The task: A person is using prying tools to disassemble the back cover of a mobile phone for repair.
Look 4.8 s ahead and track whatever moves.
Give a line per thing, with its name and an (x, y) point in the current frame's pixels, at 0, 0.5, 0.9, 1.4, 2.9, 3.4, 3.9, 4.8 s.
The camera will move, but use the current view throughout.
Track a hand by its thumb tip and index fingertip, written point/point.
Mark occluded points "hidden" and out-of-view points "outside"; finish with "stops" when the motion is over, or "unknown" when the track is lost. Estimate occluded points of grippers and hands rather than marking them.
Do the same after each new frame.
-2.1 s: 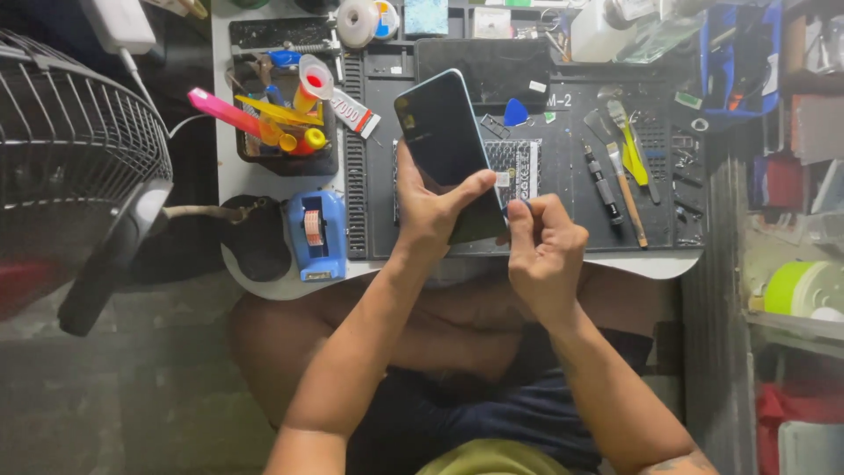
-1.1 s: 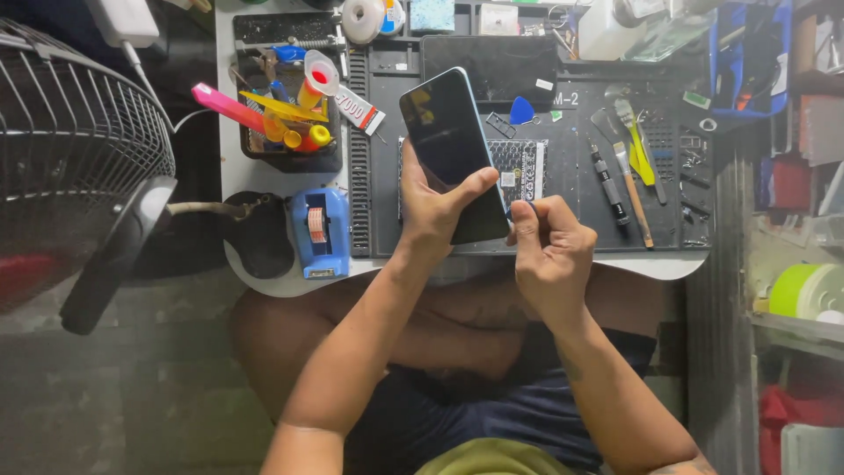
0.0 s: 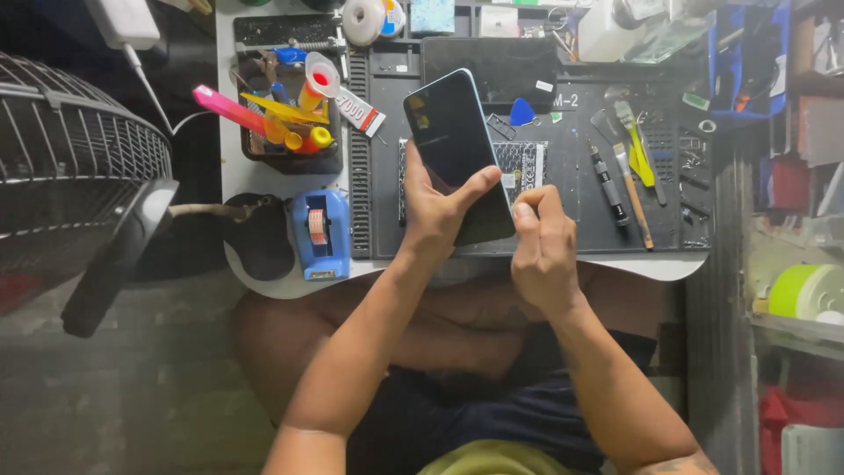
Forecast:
light blue smartphone: (459, 157) (454, 153) (448, 152) (455, 155) (461, 158) (463, 157) (467, 160) (479, 168)
blue prying pick: (528, 203) (545, 207) (518, 201) (515, 213) (525, 212) (527, 216) (530, 218) (537, 181)
left hand: (495, 165)/(449, 136) (484, 167)/(452, 145) (461, 161)/(443, 143) (475, 172)/(449, 145) (504, 187)/(448, 126) (512, 187)/(448, 124) (510, 188)/(454, 127) (511, 184)/(468, 129)
right hand: (528, 202)/(517, 212) (528, 211)/(545, 188) (514, 214)/(515, 209) (505, 221)/(511, 199) (523, 212)/(516, 230) (522, 215)/(520, 237) (529, 216)/(528, 234) (536, 180)/(534, 207)

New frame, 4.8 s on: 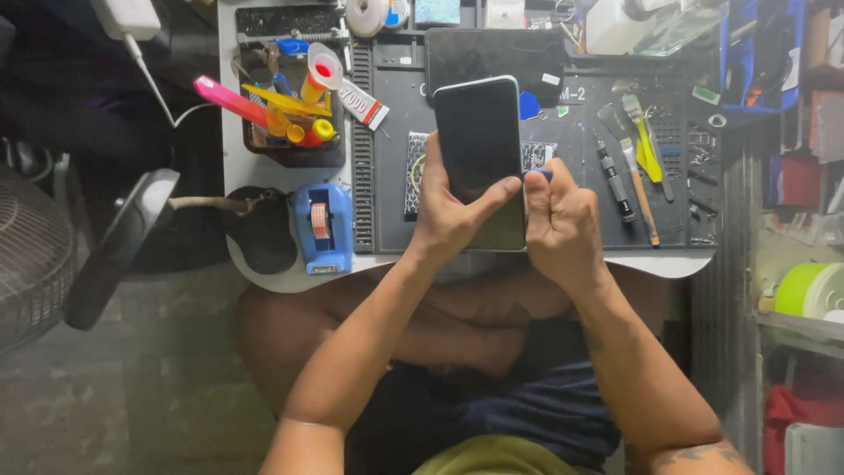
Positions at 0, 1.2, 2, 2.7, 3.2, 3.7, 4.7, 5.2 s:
light blue smartphone: (481, 162) (487, 162) (499, 182) (492, 197) (493, 203) (497, 204) (481, 191) (481, 186)
blue prying pick: (541, 175) (548, 115) (562, 135) (547, 137) (549, 137) (545, 131) (534, 174) (537, 198)
left hand: (514, 179)/(471, 123) (522, 189)/(478, 130) (515, 159)/(496, 132) (510, 164)/(475, 112) (520, 179)/(480, 123) (517, 180)/(474, 124) (506, 155)/(459, 118) (506, 143)/(460, 113)
right hand: (539, 175)/(537, 203) (541, 112)/(533, 149) (557, 127)/(549, 174) (546, 127)/(536, 176) (548, 132)/(542, 173) (544, 126)/(542, 162) (526, 174)/(527, 208) (528, 195)/(530, 227)

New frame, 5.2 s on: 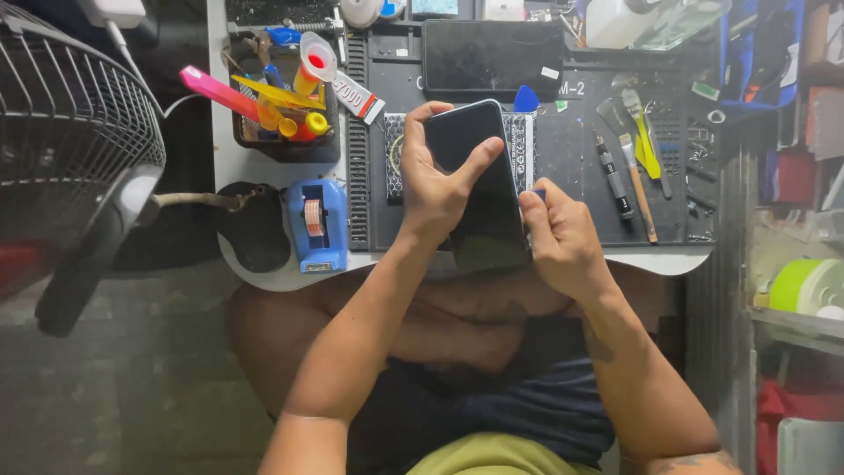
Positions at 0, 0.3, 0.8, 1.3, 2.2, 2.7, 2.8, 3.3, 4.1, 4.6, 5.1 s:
light blue smartphone: (479, 185) (471, 181) (474, 175) (476, 174) (472, 172) (472, 162) (471, 165) (468, 171) (492, 216) (506, 233) (509, 234)
blue prying pick: (535, 197) (538, 225) (549, 229) (561, 231) (555, 237) (530, 245) (531, 248) (586, 217) (611, 168) (610, 156) (569, 169)
left hand: (505, 141)/(458, 109) (489, 132)/(443, 105) (476, 127)/(431, 102) (471, 123)/(428, 108) (451, 127)/(402, 120) (437, 115)/(395, 115) (433, 119)/(395, 121) (438, 105)/(419, 106) (496, 172)/(494, 134) (511, 208)/(511, 137) (529, 209)/(527, 156)
right hand: (527, 193)/(529, 226) (523, 225)/(523, 259) (533, 230)/(526, 261) (542, 220)/(529, 254) (546, 221)/(529, 249) (522, 236)/(501, 257) (523, 237)/(501, 258) (582, 217)/(557, 229) (605, 172)/(581, 166) (608, 158)/(594, 147) (558, 168)/(561, 163)

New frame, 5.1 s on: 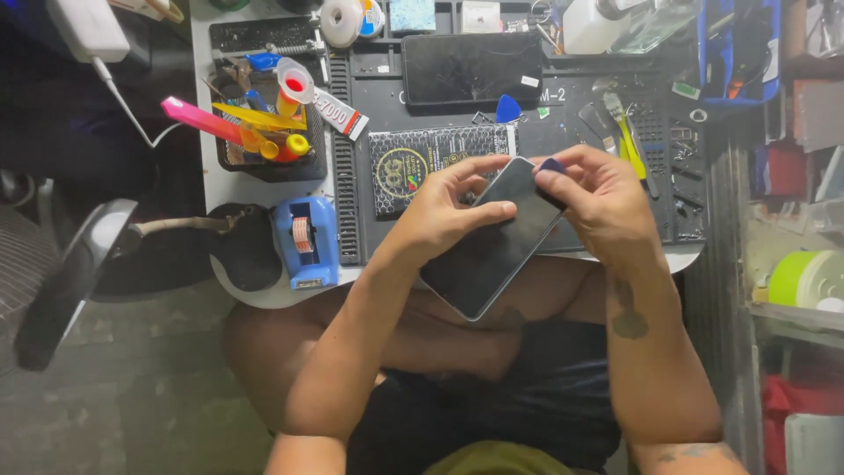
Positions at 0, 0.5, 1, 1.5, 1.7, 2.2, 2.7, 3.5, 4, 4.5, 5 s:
light blue smartphone: (494, 237) (511, 156) (496, 182) (509, 195) (504, 196) (486, 191) (475, 183) (463, 189) stops
blue prying pick: (550, 170) (573, 170) (583, 205) (586, 144) (569, 145) (582, 160) (533, 132) (509, 139) hidden hidden hidden
left hand: (512, 212)/(508, 159) (520, 213)/(481, 110) (517, 225)/(491, 131) (483, 188)/(527, 153) (476, 167)/(497, 156) (512, 228)/(468, 113) (503, 204)/(469, 123) (493, 204)/(454, 137) (495, 201)/(455, 137) stops
right hand: (539, 170)/(542, 165) (569, 170)/(569, 176) (570, 202)/(582, 209) (573, 144)/(585, 153) (564, 147)/(568, 151) (576, 158)/(593, 174) (536, 128)/(533, 136) (506, 126)/(509, 133) (501, 128)/(505, 133) (498, 125)/(503, 134) (507, 136)/(514, 152)

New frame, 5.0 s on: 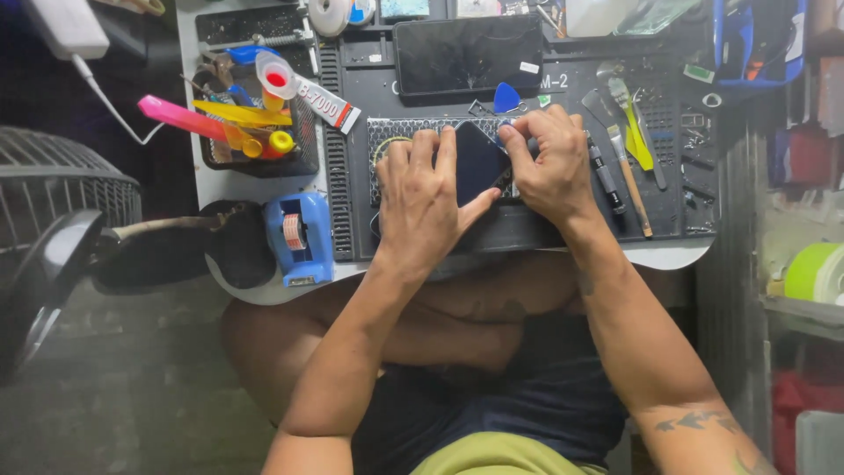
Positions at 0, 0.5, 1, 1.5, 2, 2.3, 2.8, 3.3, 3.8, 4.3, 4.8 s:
light blue smartphone: (455, 183) (454, 184) (458, 183) (471, 167) (469, 168) (463, 165) (445, 149) (445, 142) (404, 139) (403, 155) (476, 225)
blue prying pick: hidden (511, 153) (530, 147) (557, 139) (559, 158) (554, 159) (506, 170) (488, 182) (443, 205) (508, 216) (587, 168)
left hand: (494, 196)/(448, 131) (487, 174)/(446, 127) (492, 208)/(453, 133) (529, 175)/(467, 98) (526, 173)/(466, 98) (520, 172)/(454, 93) (488, 132)/(424, 73) (497, 137)/(421, 65) (459, 112)/(368, 51) (422, 92)/(401, 102) (524, 210)/(514, 145)
right hand: (503, 128)/(510, 145) (512, 143)/(522, 161) (522, 144)/(529, 169) (556, 136)/(555, 158) (549, 152)/(551, 177) (548, 148)/(544, 173) (500, 161)/(498, 180) (479, 182)/(478, 178) (439, 205)/(431, 201) (490, 212)/(502, 231) (511, 190)/(535, 156)

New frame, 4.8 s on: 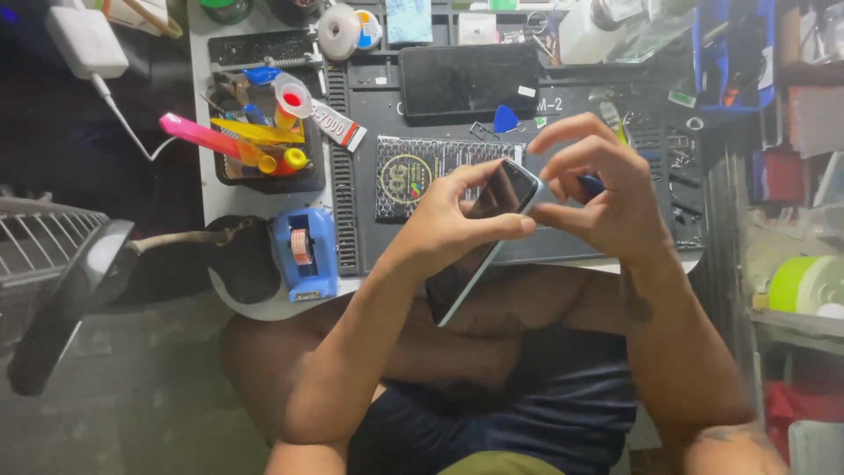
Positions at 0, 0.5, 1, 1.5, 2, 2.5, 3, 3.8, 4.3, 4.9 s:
light blue smartphone: (483, 240) (478, 246) (467, 253) (461, 246) (458, 235) (460, 234) (468, 230) (433, 181) (442, 181) (418, 185)
blue prying pick: (589, 186) (564, 181) (553, 186) (550, 170) (539, 166) (538, 163) (541, 156) (538, 166) (536, 172) (433, 168)
left hand: (530, 225)/(517, 164) (520, 204)/(520, 190) (520, 202)/(518, 199) (501, 187)/(520, 194) (484, 168)/(491, 199) (492, 164)/(492, 196) (481, 171)/(481, 135) (386, 136)/(373, 109) (417, 138)/(388, 113) (402, 140)/(375, 121)
right hand: (517, 207)/(540, 175) (497, 209)/(542, 192) (489, 221)/(532, 200) (489, 219)/(522, 178) (486, 209)/(517, 173) (482, 207)/(507, 170) (480, 184)/(492, 139) (481, 237)/(474, 190) (526, 179)/(516, 165) (436, 163)/(434, 150)

